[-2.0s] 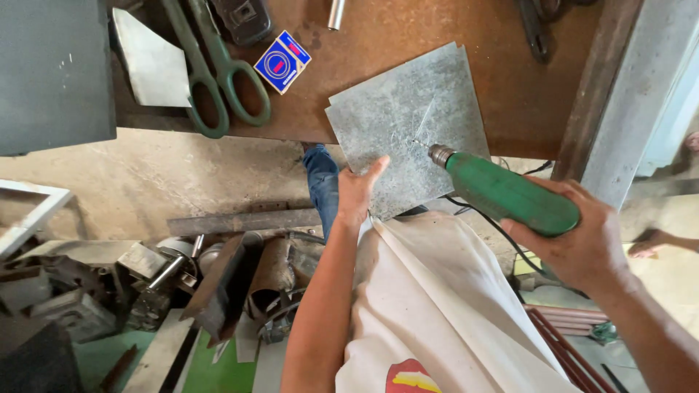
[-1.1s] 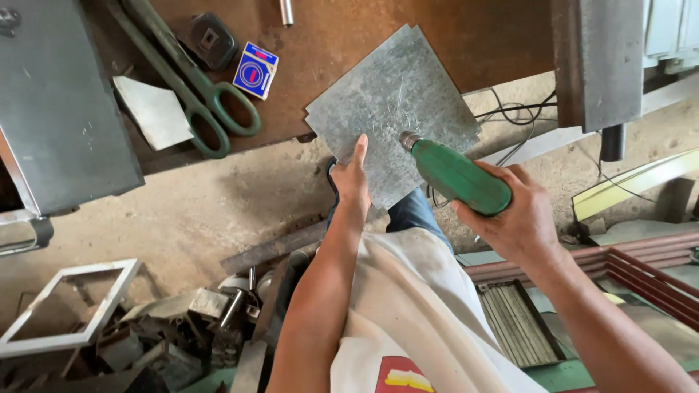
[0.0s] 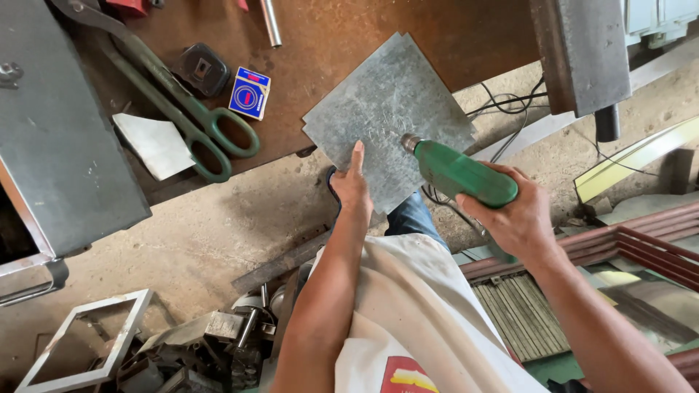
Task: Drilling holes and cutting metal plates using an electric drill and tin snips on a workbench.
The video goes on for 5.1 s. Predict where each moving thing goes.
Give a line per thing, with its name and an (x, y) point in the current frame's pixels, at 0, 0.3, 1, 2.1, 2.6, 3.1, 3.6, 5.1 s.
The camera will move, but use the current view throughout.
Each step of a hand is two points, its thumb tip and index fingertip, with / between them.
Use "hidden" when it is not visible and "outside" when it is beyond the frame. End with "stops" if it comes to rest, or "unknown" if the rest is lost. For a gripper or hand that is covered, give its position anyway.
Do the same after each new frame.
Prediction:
green electric drill: (463, 175) (467, 184) (464, 190) (522, 87) (451, 21) outside outside outside
square galvanized metal plate with notched corners: (390, 122) (389, 121) (391, 122) (305, 75) (52, 32) outside outside outside
red-handled aviation tin snips: (241, 4) (241, 4) (241, 4) (241, 4) (241, 4) (241, 4) (241, 4) (445, 47)
left hand: (359, 145)/(361, 148) (357, 148)/(359, 150) (353, 146)/(356, 152) (283, 110)/(281, 112) (66, 109)/(70, 107) outside outside outside/(89, 3)
right hand: (464, 195)/(478, 169) (477, 192)/(474, 182) (490, 183)/(471, 183) (575, 77)/(538, 63) outside/(457, 3) outside outside (446, 92)/(473, 82)

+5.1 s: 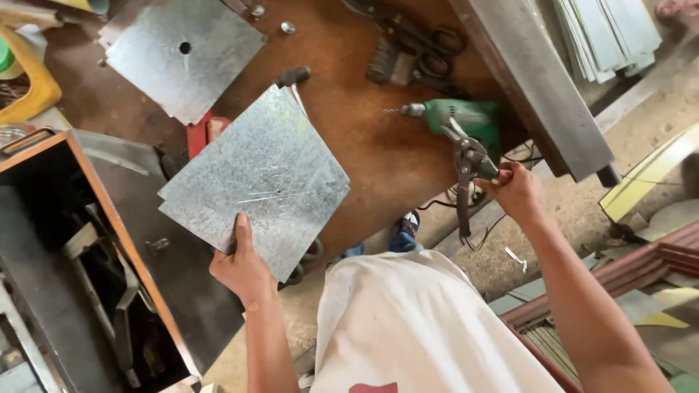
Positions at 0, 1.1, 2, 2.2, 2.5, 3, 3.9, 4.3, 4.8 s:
square galvanized metal plate with notched corners: (258, 183) (387, 182) (373, 147) (373, 147) (374, 147) (376, 142) stops
red-handled aviation tin snips: (471, 164) (497, 151) (392, 212) (413, 204) (406, 211) (392, 190) (377, 201) (392, 196) (387, 202)
left hand: (242, 221)/(239, 216) (354, 192)/(347, 194) (403, 183)/(385, 199) (400, 182)/(375, 170) (342, 141)/(313, 141) (345, 136)/(329, 153) (349, 144)/(330, 158) stops
right hand: (478, 188)/(498, 175) (514, 183)/(515, 171) (410, 226)/(388, 231) (411, 233)/(404, 227) (411, 237)/(407, 245) (405, 201)/(382, 213) (363, 224)/(363, 238) (389, 211)/(382, 223) (375, 222)/(380, 235)

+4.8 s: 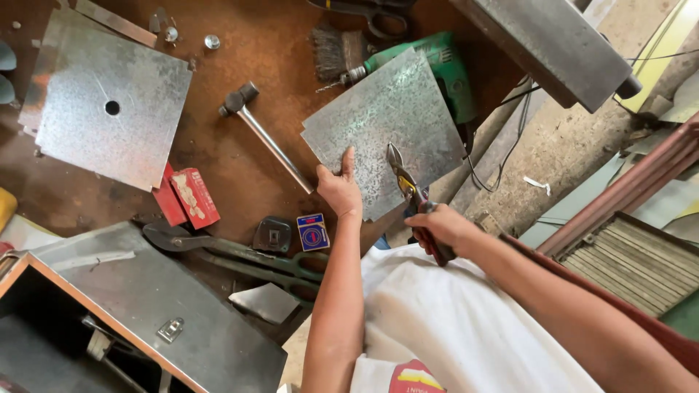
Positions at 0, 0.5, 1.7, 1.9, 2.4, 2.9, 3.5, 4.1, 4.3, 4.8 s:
square galvanized metal plate with notched corners: (384, 134) (382, 136) (383, 139) (381, 138) (392, 149) (387, 145) (390, 144) (406, 141) (407, 135) (401, 132)
red-handled aviation tin snips: (413, 194) (417, 191) (429, 185) (431, 181) (425, 197) (418, 199) (423, 194) (411, 202) (400, 201) (408, 197)
left hand: (350, 152)/(335, 171) (350, 152)/(336, 173) (351, 154)/(339, 175) (352, 154)/(339, 174) (358, 143)/(336, 156) (346, 142)/(327, 158) (349, 140)/(330, 157) (363, 122)/(332, 126) (369, 135)/(332, 118) (370, 149)/(331, 131)
right hand: (409, 220)/(418, 231) (412, 215)/(434, 232) (427, 205)/(448, 216) (428, 200)/(449, 212) (425, 229)/(440, 241) (410, 222)/(425, 237) (421, 218)/(439, 233) (402, 234)/(412, 246) (386, 225)/(393, 234) (397, 219)/(403, 233)

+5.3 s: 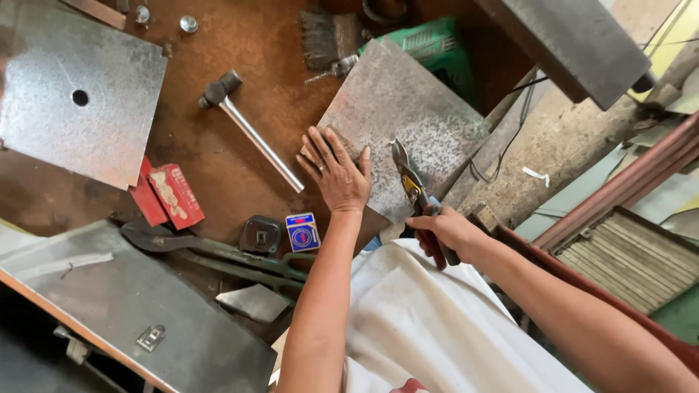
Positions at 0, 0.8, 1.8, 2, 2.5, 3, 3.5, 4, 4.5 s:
red-handled aviation tin snips: (417, 194) (440, 180) (420, 189) (436, 184) (443, 180) (451, 172) (454, 160) (420, 204) (424, 200)
right hand: (412, 219)/(422, 232) (438, 215)/(459, 225) (414, 216)/(425, 226) (436, 214)/(454, 226) (446, 205)/(469, 222) (461, 198)/(479, 209) (469, 188)/(490, 190) (415, 234)/(420, 244) (420, 227)/(428, 238)

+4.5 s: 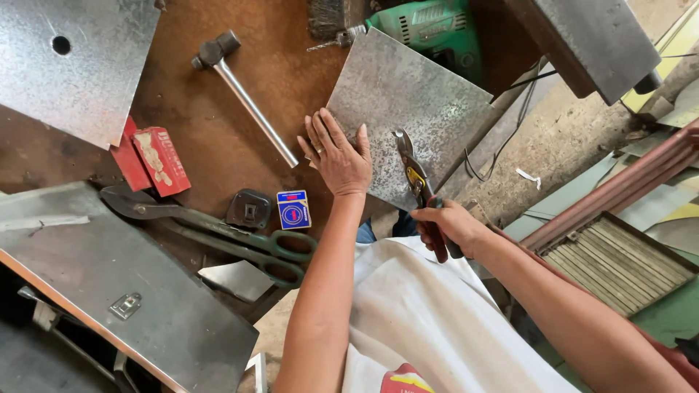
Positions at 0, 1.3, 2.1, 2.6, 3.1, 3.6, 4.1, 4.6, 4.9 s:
red-handled aviation tin snips: (419, 186) (450, 166) (448, 176) (418, 181) (426, 178) (426, 174) (435, 179) (413, 185) (413, 185)
right hand: (414, 213)/(422, 224) (459, 196)/(485, 208) (459, 210)/(473, 219) (417, 211)/(419, 227) (423, 211)/(439, 220) (422, 203)/(436, 221) (436, 215)/(446, 225) (408, 217)/(405, 220) (405, 213)/(413, 225)

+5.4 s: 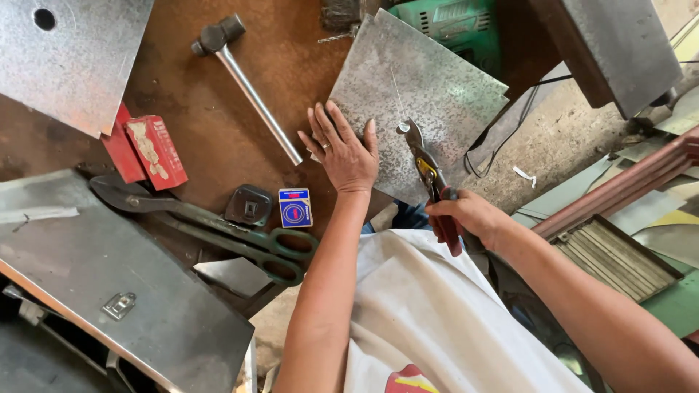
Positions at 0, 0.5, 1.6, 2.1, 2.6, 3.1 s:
square galvanized metal plate with notched corners: (410, 107) (409, 110) (400, 107) (398, 108) (398, 109) (396, 121)
red-handled aviation tin snips: (431, 177) (445, 170) (429, 177) (434, 174) (443, 170) (415, 183)
right hand: (429, 207)/(434, 219) (453, 203)/(470, 214) (424, 212)/(436, 222) (431, 203)/(444, 223) (447, 207)/(460, 219) (413, 217)/(409, 222)

